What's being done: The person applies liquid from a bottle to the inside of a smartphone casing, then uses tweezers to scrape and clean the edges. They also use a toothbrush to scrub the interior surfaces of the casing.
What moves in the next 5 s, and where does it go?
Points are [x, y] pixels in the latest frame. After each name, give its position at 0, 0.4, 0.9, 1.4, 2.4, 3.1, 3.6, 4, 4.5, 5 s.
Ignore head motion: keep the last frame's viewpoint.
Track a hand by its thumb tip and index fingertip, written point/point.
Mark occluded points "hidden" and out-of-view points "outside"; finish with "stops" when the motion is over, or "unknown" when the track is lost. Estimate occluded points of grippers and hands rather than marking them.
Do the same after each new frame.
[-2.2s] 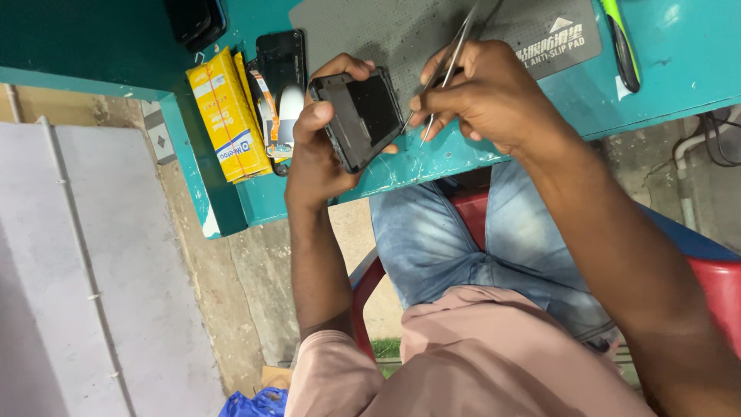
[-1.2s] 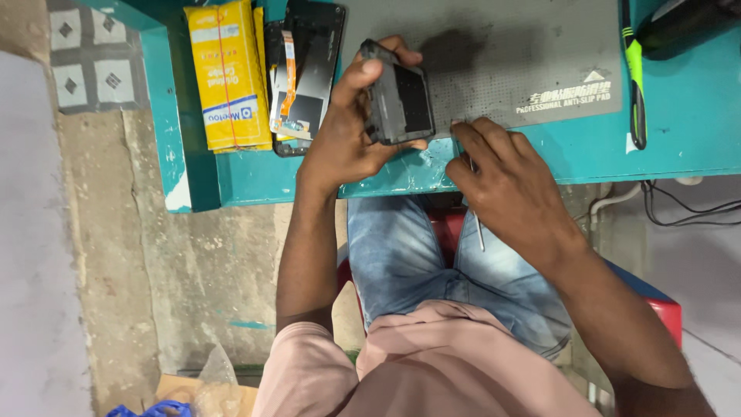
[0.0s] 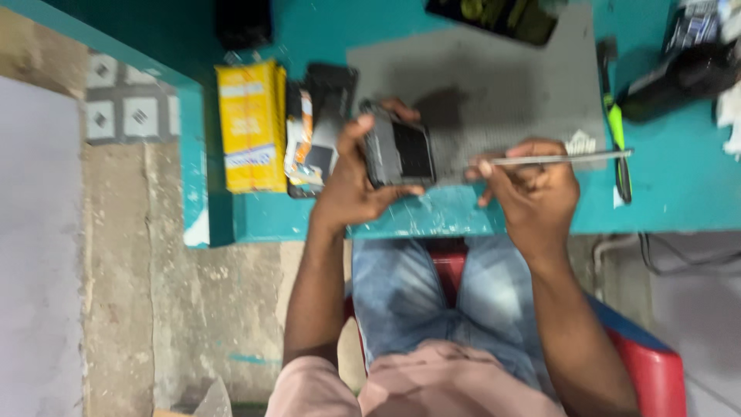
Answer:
black and grey smartphone casing: [396, 147] [388, 145] [392, 137] [391, 138] [372, 162] [372, 165] [377, 160] [374, 168] [372, 170] [417, 133]
metal tweezers: [550, 159] [534, 161] [519, 167] [495, 158] [496, 198] [485, 218] [479, 225] stops
left hand: [427, 195]/[375, 115] [415, 196]/[363, 111] [417, 190]/[368, 101] [418, 190]/[361, 104] [319, 139]/[373, 143] [319, 140]/[375, 146] [408, 176]/[382, 144] [404, 190]/[384, 149] [404, 195]/[379, 153] [407, 73]/[409, 115]
right hand: [488, 164]/[515, 150] [480, 167]/[501, 155] [465, 168]/[481, 154] [448, 163]/[461, 154] [448, 183]/[460, 165] [457, 203]/[459, 175] [454, 213]/[453, 192] stops

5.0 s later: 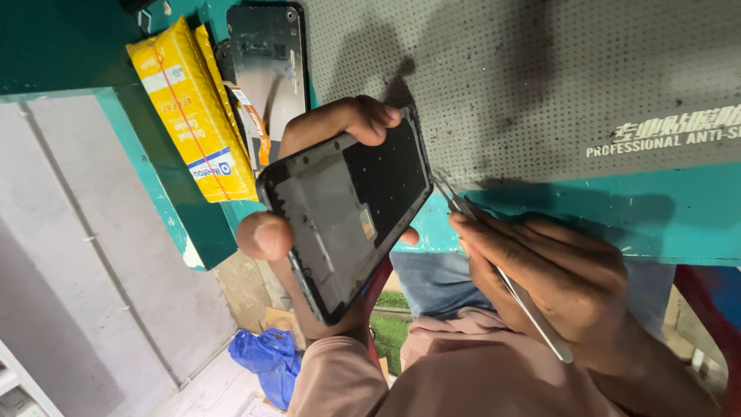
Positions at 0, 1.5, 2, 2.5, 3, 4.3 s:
black and grey smartphone casing: [352, 206] [335, 209] [338, 196] [339, 198] [333, 194] hidden
metal tweezers: [502, 273] [493, 270] [526, 268] [589, 189] [581, 147] [567, 136]
left hand: [239, 183]/[375, 97] [257, 207]/[359, 120] [260, 204]/[366, 128] [259, 226]/[370, 130] [277, 222]/[370, 119] unknown
right hand: [471, 241]/[464, 215] [461, 238]/[457, 207] [468, 232]/[468, 192] [519, 185]/[558, 159] [471, 157]/[518, 125] [471, 148]/[515, 111]

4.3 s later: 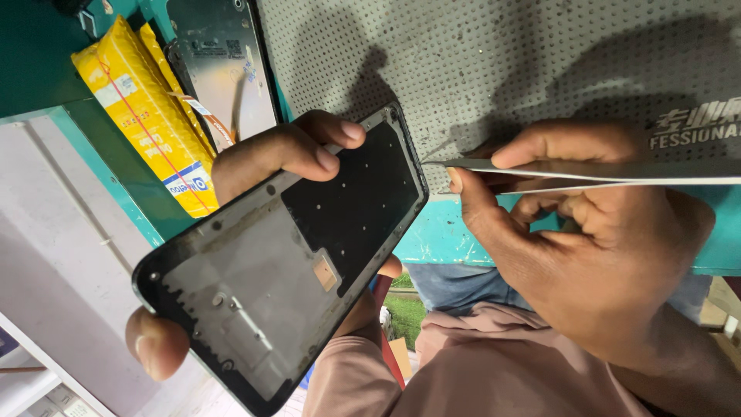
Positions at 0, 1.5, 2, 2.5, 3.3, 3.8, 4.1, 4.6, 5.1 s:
black and grey smartphone casing: hidden hidden hidden hidden hidden hidden hidden [273, 258] [286, 245]
metal tweezers: [585, 176] [592, 174] [593, 172] [590, 170] [587, 171] [584, 173] [587, 162] [606, 111] [604, 100]
right hand: [461, 184]/[513, 144] [456, 170]/[502, 144] [457, 175]/[503, 149] [452, 175]/[498, 144] [451, 173]/[497, 146] [452, 179]/[493, 148] [451, 158]/[498, 134] [437, 131]/[502, 94] [446, 131]/[509, 106]

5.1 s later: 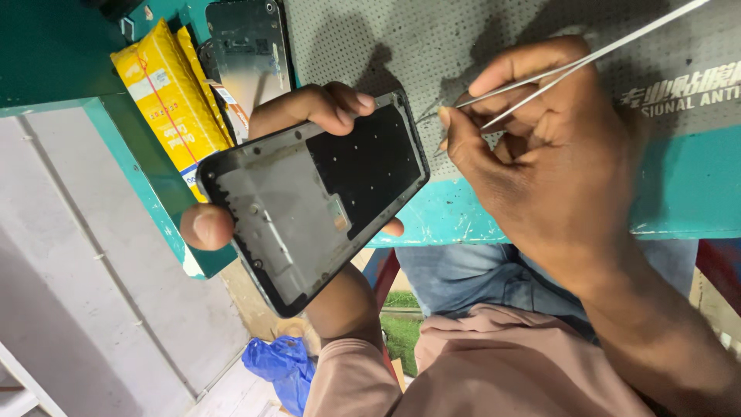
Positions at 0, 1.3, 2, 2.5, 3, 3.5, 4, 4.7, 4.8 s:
black and grey smartphone casing: [317, 195] [313, 193] [318, 196] [326, 195] [336, 188] [334, 191] [331, 196] [337, 209] [332, 205]
metal tweezers: [562, 70] [574, 80] [575, 79] [551, 80] [534, 81] [529, 85] [531, 83] [534, 84] [527, 78]
left hand: [232, 229]/[355, 132] [219, 220]/[338, 125] [266, 235]/[370, 119] [230, 223]/[351, 131] [223, 203]/[349, 136] [227, 215]/[349, 144] [239, 224]/[345, 136] [409, 248]/[261, 183] [415, 239]/[255, 202]
right hand: [447, 106]/[494, 76] [443, 111]/[490, 91] [446, 107]/[494, 86] [456, 98]/[494, 82] [459, 95]/[496, 71] [464, 91]/[503, 66] [467, 92]/[499, 67] [461, 89]/[498, 67] [461, 85]/[494, 64]

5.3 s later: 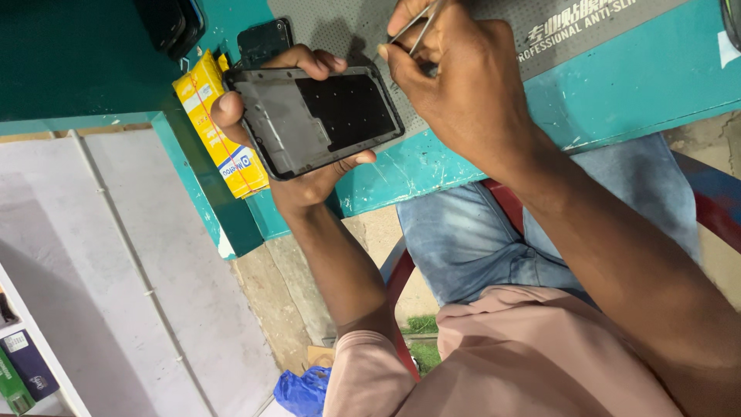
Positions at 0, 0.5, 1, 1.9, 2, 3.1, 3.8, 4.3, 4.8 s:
black and grey smartphone casing: [315, 119] [316, 120] [278, 114] [241, 146] [250, 149] [255, 152] [249, 162] [243, 161] [252, 163]
metal tweezers: [417, 23] [424, 24] outside [277, 46] stops
green and black toothbrush: hidden hidden outside [540, 120] [480, 195] [416, 185] [432, 153] [418, 155] [369, 223]
left hand: [387, 169]/[245, 106] [386, 170]/[249, 109] [348, 167]/[168, 85] [213, 175]/[242, 102] [219, 174]/[248, 107] [225, 176]/[251, 111] [222, 183]/[245, 112] [222, 186]/[240, 117] [232, 194]/[249, 106]
right hand: [393, 49]/[404, 31] [401, 52]/[415, 25] [433, 12]/outside [546, 167]/[528, 137] [460, 213]/[440, 184] [430, 183]/[357, 190] [458, 163]/[393, 171] [445, 165]/[377, 175] [373, 219]/[328, 228]

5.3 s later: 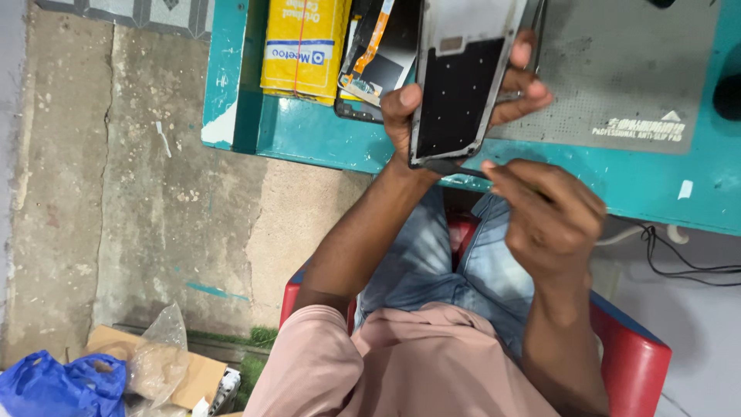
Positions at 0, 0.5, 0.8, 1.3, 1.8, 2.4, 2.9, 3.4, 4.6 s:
black and grey smartphone casing: [463, 73] [447, 48] [452, 50] [452, 50] [431, 51] [450, 53] [439, 44] [453, 50] [486, 62]
green and black toothbrush: [492, 176] [476, 174] [550, 168] [535, 166] [537, 181] [502, 187] [520, 190] [498, 186] [536, 197]
left hand: [406, 94]/[500, 41] [397, 79]/[492, 12] [405, 78]/[489, 12] [408, 77]/[492, 14] [387, 70]/[457, 9] [410, 86]/[481, 1] [396, 74]/[477, 14] [408, 85]/[492, 30] [480, 91]/[493, 14]
right hand: [505, 180]/[479, 166] [499, 186]/[467, 162] [539, 189]/[502, 155] [473, 171]/[463, 149] [480, 180]/[470, 163] [443, 189]/[437, 173] [465, 181]/[462, 166] [466, 181]/[461, 169] [504, 214]/[530, 175]

